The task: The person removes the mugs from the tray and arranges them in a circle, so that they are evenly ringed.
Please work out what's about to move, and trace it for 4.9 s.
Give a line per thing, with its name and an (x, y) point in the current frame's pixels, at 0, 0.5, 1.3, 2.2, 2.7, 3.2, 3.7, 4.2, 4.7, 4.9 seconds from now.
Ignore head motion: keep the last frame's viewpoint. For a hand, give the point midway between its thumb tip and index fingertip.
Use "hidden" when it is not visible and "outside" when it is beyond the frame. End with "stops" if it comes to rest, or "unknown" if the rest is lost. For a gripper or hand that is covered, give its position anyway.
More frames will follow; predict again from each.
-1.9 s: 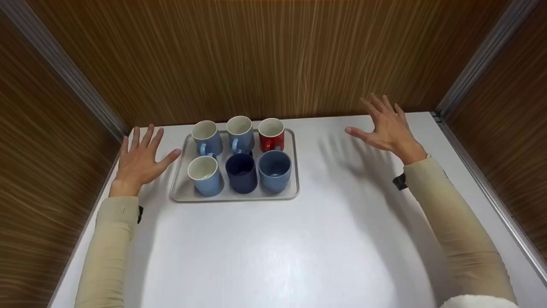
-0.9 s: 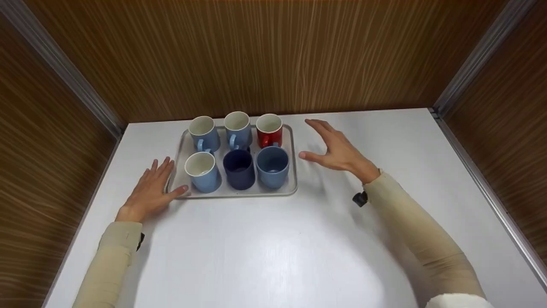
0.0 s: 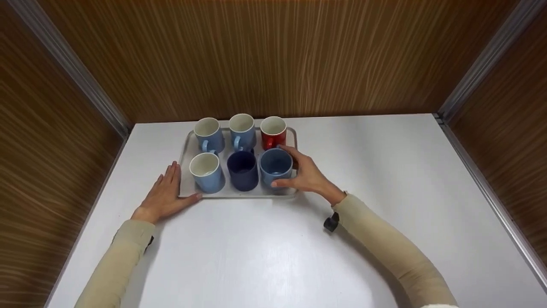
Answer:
slate blue mug: (277, 169) (276, 168) (301, 146) (353, 128) (366, 129) stops
right hand: (280, 163) (279, 164) (305, 140) (358, 120) (371, 121) (375, 123) (375, 124) (379, 118) (370, 111) (358, 113)

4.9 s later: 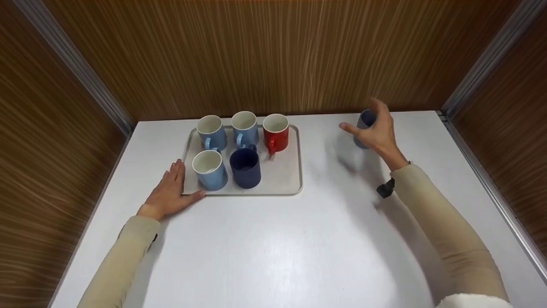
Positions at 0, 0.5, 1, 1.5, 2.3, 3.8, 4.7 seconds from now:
dark navy mug: (245, 169) (245, 169) (245, 169) (245, 169) (246, 168) (252, 167) (280, 166)
right hand: (361, 110) (315, 127) (279, 144) (267, 154) (253, 161) (253, 159) (282, 158)

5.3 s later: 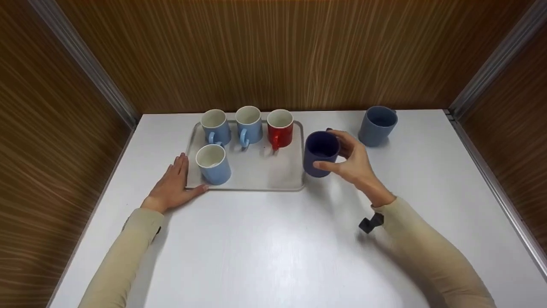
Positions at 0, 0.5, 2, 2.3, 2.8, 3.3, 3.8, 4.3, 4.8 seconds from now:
dark navy mug: (320, 154) (349, 148) (398, 148) (400, 147) (402, 145) stops
right hand: (325, 146) (356, 140) (403, 139) (406, 138) (407, 135) (410, 134) (415, 128) (386, 117) (333, 112)

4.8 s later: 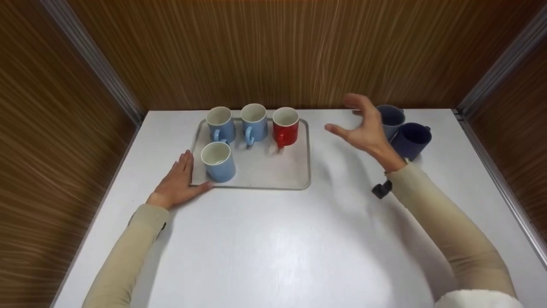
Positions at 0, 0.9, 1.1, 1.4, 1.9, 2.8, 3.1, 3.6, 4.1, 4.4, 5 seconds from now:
light blue mug with white interior: (218, 162) (218, 162) (218, 162) (218, 162) (218, 161) (218, 162) (222, 159) (244, 158) (270, 166) (294, 168) (352, 161)
right hand: (339, 111) (257, 134) (246, 139) (235, 147) (224, 157) (223, 156) (227, 153) (249, 152) (274, 160) (298, 161) (357, 154)

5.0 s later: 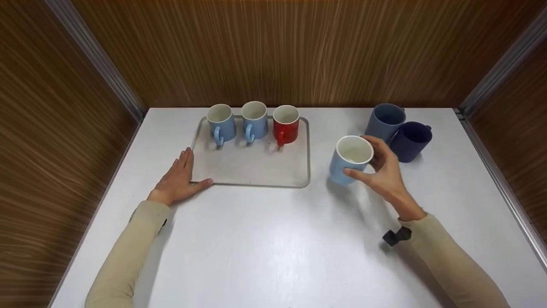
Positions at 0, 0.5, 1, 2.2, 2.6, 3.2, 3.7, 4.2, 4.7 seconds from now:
light blue mug with white interior: (351, 159) (379, 162) (406, 167) (412, 166) stops
right hand: (356, 153) (384, 155) (412, 161) (418, 158) (418, 157) (419, 157) (419, 146) (373, 132) (325, 127)

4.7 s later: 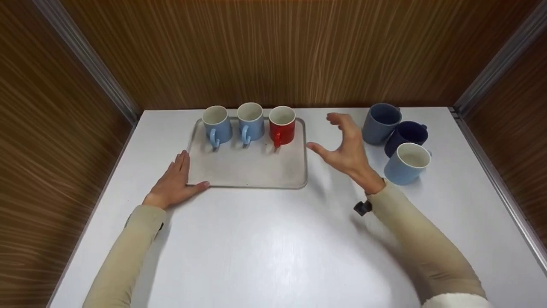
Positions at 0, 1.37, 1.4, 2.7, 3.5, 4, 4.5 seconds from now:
red mug with white interior: (282, 125) (282, 124) (282, 124) (300, 118) (338, 123) (349, 128) (353, 134)
right hand: (321, 128) (277, 140) (277, 140) (308, 128) (349, 135) (361, 141) (366, 146)

